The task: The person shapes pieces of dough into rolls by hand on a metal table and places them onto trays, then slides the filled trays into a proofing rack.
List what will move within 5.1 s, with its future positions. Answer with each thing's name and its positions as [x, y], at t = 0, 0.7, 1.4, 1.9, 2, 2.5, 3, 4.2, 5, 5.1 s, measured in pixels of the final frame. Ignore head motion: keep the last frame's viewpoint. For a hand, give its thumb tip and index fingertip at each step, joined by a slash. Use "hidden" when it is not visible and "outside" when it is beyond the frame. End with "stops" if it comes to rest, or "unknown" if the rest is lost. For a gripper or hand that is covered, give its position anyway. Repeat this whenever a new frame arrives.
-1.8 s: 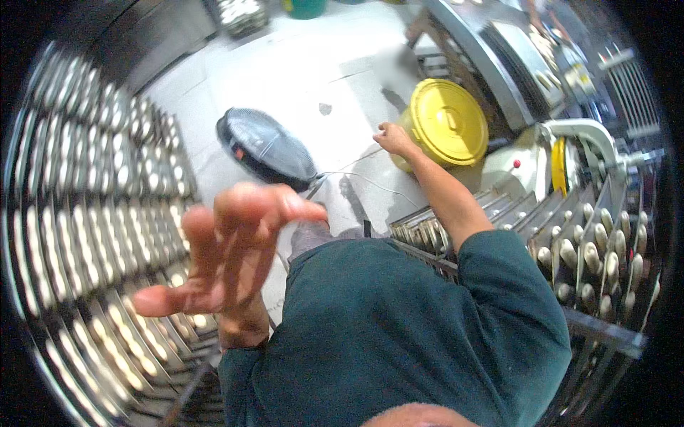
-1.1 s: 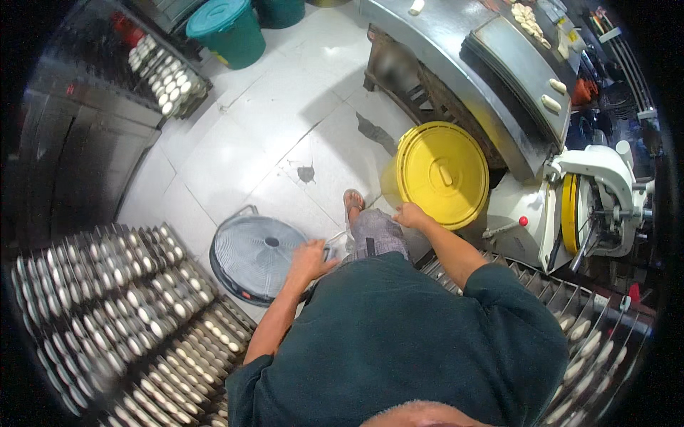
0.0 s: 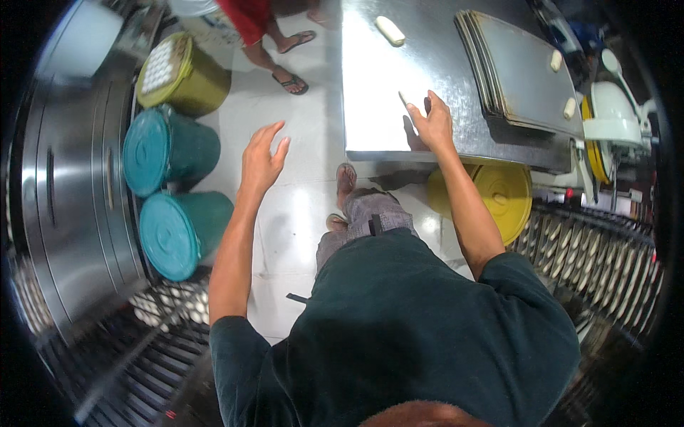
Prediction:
dough roll: [413, 104] [404, 96] [409, 101] [511, 51] [511, 50] [507, 55] [507, 55] [507, 55] hidden hidden
dough roll: [390, 31] [393, 37] [395, 41] [401, 27] [408, 21] [535, 100] [529, 105] stops
dough roll: hidden hidden hidden outside outside outside outside [415, 45] [382, 38] [374, 39]
dough roll: hidden hidden hidden hidden hidden hidden hidden [421, 64] [401, 94] [397, 107]
left hand: [285, 143]/[280, 126] [390, 64]/[407, 40] [378, 38]/[405, 38] [402, 34]/[411, 23] [416, 26]/[418, 15] [487, 1]/outside outside [405, 54]/[423, 49] [382, 60]/[404, 36] [372, 65]/[396, 41]
right hand: [410, 106]/[432, 93] [376, 101]/[418, 99] [404, 105]/[416, 103] [502, 43]/[513, 56] [502, 47]/[519, 59] [528, 94]/[542, 104] [453, 45]/[469, 38] [415, 66]/[435, 58] [370, 89]/[415, 98] [359, 92]/[405, 99]

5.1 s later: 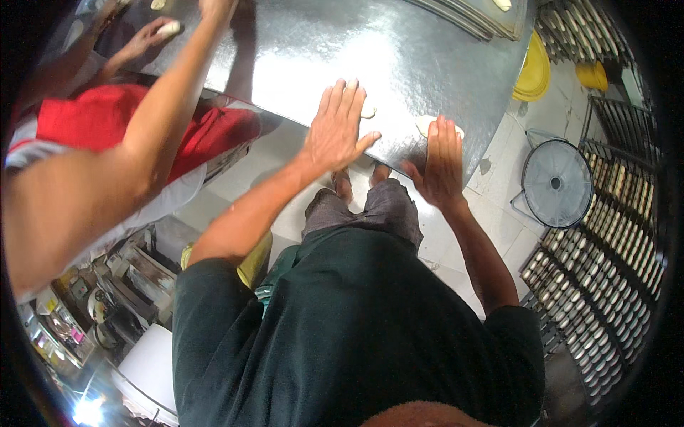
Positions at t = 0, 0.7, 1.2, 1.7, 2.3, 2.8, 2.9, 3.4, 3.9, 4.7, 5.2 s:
dough roll: [366, 111] [344, 87] hidden hidden hidden hidden [356, 84] [357, 89] [357, 91] [367, 80] [365, 88]
dough roll: [438, 127] [462, 120] [460, 137] hidden hidden hidden [448, 123] [447, 125] [448, 128] [450, 119] [450, 125]
left hand: [386, 124]/[366, 79] [364, 63]/[352, 34] [395, 80]/[390, 46] [389, 95]/[377, 52] [383, 83]/[363, 49] [375, 72]/[360, 59] [374, 87]/[356, 71] [374, 97]/[359, 80] [372, 95]/[362, 80] [377, 76]/[364, 71] [374, 85]/[361, 78]
right hand: [401, 149]/[433, 113] [453, 93]/[476, 73] [430, 84]/[442, 59] [431, 96]/[445, 74] [435, 85]/[451, 67] [435, 96]/[445, 91] [435, 108]/[446, 98] [433, 113]/[448, 104] [434, 119]/[447, 103] [436, 109]/[449, 110] [436, 117]/[451, 119]

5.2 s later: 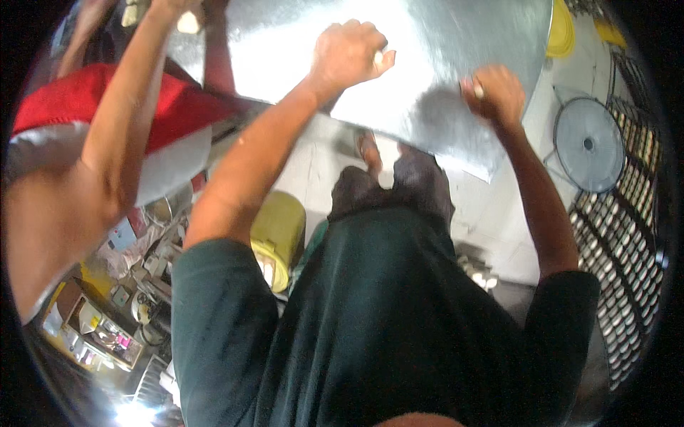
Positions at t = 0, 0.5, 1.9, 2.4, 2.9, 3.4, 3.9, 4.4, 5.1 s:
metal baking tray: hidden hidden hidden hidden hidden hidden hidden [614, 76] [567, 34]
dough roll: hidden hidden outside outside outside outside outside [604, 92] [558, 23]
dough roll: hidden hidden outside outside outside outside hidden [613, 128] [601, 99]
dough roll: [377, 59] hidden hidden hidden [366, 35] stops
dough roll: [479, 91] hidden hidden hidden [486, 65] stops
dough roll: hidden hidden hidden hidden hidden hidden hidden [620, 93] [569, 46]
left hand: [387, 53]/[371, 47] [406, 54]/[385, 11] [409, 39]/[381, 0] [405, 20]/outside outside outside outside [564, 72]/[545, 63] [585, 87]/[580, 70]
right hand: [462, 82]/[479, 83] [450, 68]/[475, 30] [441, 65]/[465, 29] [447, 55]/[468, 27] unknown

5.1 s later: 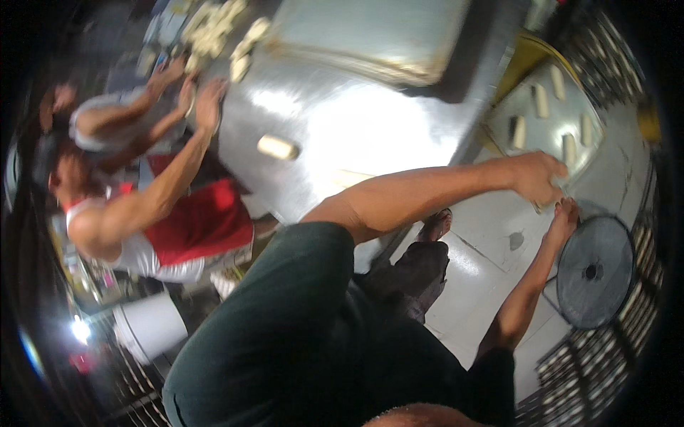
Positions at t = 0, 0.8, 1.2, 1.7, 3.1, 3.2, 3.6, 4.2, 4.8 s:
dough roll: [568, 223] [522, 184] stops
dough roll: [278, 147] [299, 157] [275, 150] [388, 13] [397, 15] [397, 15] [397, 15] [424, 15] [410, 19]
dough roll: [355, 179] [338, 136] [309, 11] [313, 8] [313, 8] [313, 8] [313, 8] [313, 8] hidden
dough roll: [243, 49] [243, 49] [243, 49] [243, 49] [266, 141] [266, 170] [279, 144] [280, 153] [280, 165]
dough roll: [238, 68] [238, 68] [238, 68] [238, 68] [340, 147] [370, 194] [365, 171] [376, 183] [385, 187]
left hand: [553, 199]/[559, 176] [299, 168]/[308, 141] [279, 160]/[288, 142] [263, 52]/[254, 35] [280, 157]/[279, 134] [282, 181]/[279, 156] [297, 133]/[278, 106] [295, 160]/[290, 139] [301, 176]/[288, 142]
right hand: [563, 200]/[566, 197] [357, 154]/[371, 135] [324, 34]/outside [398, 25]/[419, 7] [328, 156]/[330, 134] [359, 209]/[364, 181] [348, 162]/[368, 126] [430, 29]/[433, 6] [343, 215]/[354, 180]

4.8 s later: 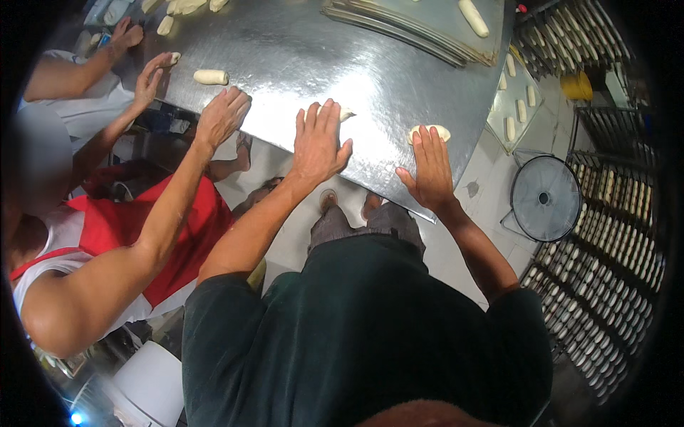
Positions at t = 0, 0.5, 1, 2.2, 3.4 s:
dough roll: [342, 114] [327, 89] hidden [310, 118] [330, 121]
dough roll: [430, 135] [438, 113] [436, 153] [433, 152] [430, 154]
left hand: [346, 130]/[336, 95] [319, 109]/[320, 86] [376, 95]/[365, 66] [353, 81]/[354, 70] [341, 124]/[331, 114]
right hand: [397, 163]/[413, 128] [432, 129]/[442, 105] [407, 99]/[420, 81] [412, 102]/[424, 87] [414, 146]/[426, 137]

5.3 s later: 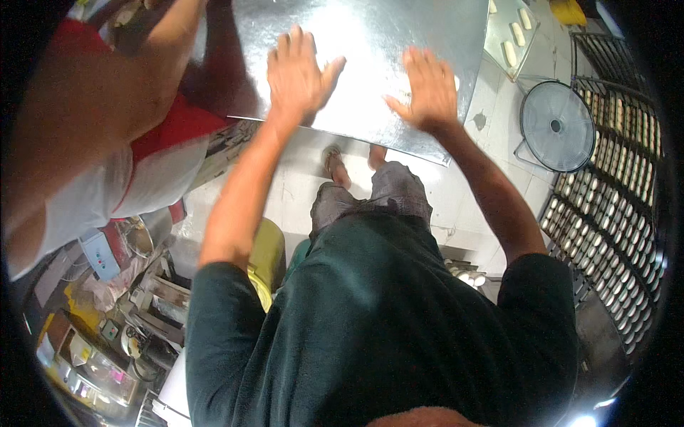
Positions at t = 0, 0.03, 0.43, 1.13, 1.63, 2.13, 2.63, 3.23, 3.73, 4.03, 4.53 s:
dough roll: [328, 73] [328, 74] [322, 70] [321, 73] [319, 85] outside outside stops
dough roll: [451, 83] [449, 87] [445, 79] [400, 75] hidden outside stops
dough piece: hidden hidden hidden hidden hidden hidden hidden outside [269, 18] [272, 28] [297, 32]
dough piece: hidden hidden hidden hidden hidden hidden hidden outside [297, 26] [311, 14] hidden
left hand: [331, 50]/[300, 25] [331, 58]/[303, 34] [321, 53]/[305, 23] [328, 80]/[309, 41] [295, 83]/[304, 42] outside unknown
right hand: [386, 77]/[403, 42] [389, 83]/[403, 49] [388, 71]/[398, 41] [403, 90]/[397, 54] unknown

